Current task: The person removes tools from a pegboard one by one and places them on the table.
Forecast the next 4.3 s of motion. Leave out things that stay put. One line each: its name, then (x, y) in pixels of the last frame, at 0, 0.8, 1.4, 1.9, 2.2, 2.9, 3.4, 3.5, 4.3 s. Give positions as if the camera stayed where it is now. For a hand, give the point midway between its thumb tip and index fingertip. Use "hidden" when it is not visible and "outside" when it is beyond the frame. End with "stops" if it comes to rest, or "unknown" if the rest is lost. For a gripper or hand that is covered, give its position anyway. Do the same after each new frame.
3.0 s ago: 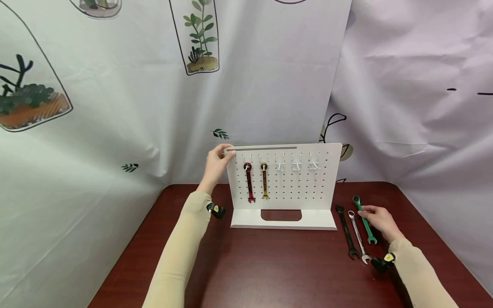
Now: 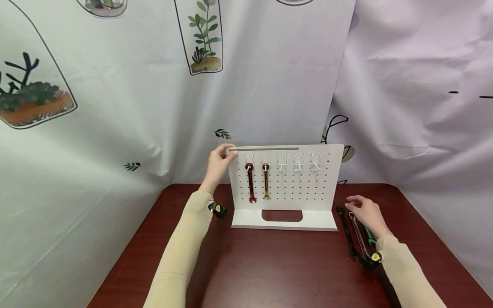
right hand: (346, 204) (316, 195) (289, 189) (276, 186) (270, 185) (262, 187) stops

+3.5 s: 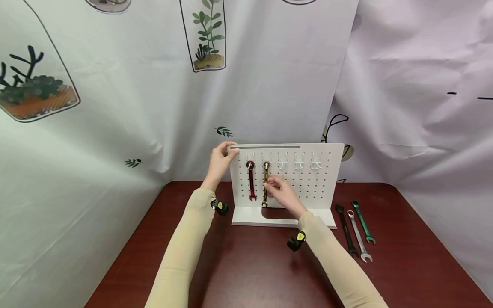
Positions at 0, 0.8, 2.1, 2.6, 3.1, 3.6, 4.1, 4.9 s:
gold wrench: (266, 184) (267, 185) (278, 186) (306, 187) (347, 188) (372, 196) (385, 209) (385, 229)
right hand: (261, 184) (262, 182) (274, 183) (303, 183) (345, 186) (371, 195) (384, 205) (385, 223)

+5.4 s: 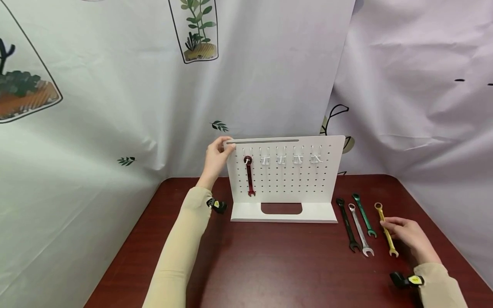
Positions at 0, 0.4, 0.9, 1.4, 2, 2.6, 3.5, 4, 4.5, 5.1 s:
right hand: (385, 223) (382, 226) (381, 228) (384, 229) (384, 228) (373, 212) (336, 193) (318, 188) (299, 184) (283, 182)

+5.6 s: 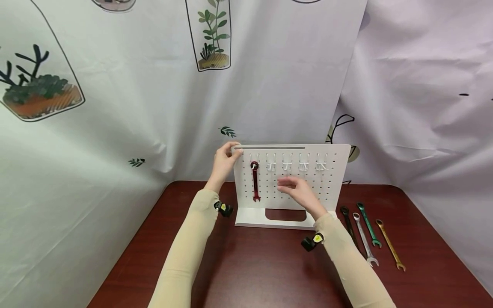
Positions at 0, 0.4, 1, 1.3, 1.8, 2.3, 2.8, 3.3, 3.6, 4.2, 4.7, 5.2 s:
red wrench: (255, 181) (255, 181) (255, 181) (254, 182) (254, 185) (255, 185) (255, 185) (253, 188) (255, 188) (285, 180) (321, 172) (361, 167)
right hand: (275, 185) (265, 183) (254, 182) (251, 182) (250, 181) (250, 182) (250, 183) (248, 185) (250, 185) (282, 176) (319, 167) (362, 160)

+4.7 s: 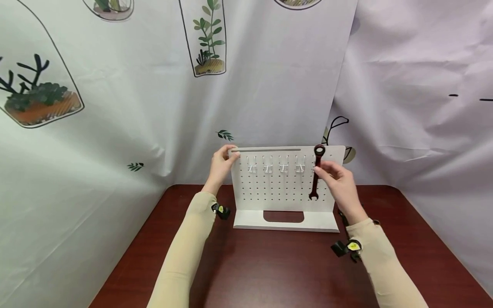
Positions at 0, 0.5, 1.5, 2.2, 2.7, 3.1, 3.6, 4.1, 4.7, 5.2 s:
red wrench: (316, 173) (354, 167) (391, 190) (388, 208) (389, 217) (388, 221) (387, 226) stops
right hand: (314, 167) (355, 160) (389, 179) (387, 198) (388, 206) (385, 209) (383, 215) (385, 217) (386, 218) (389, 209)

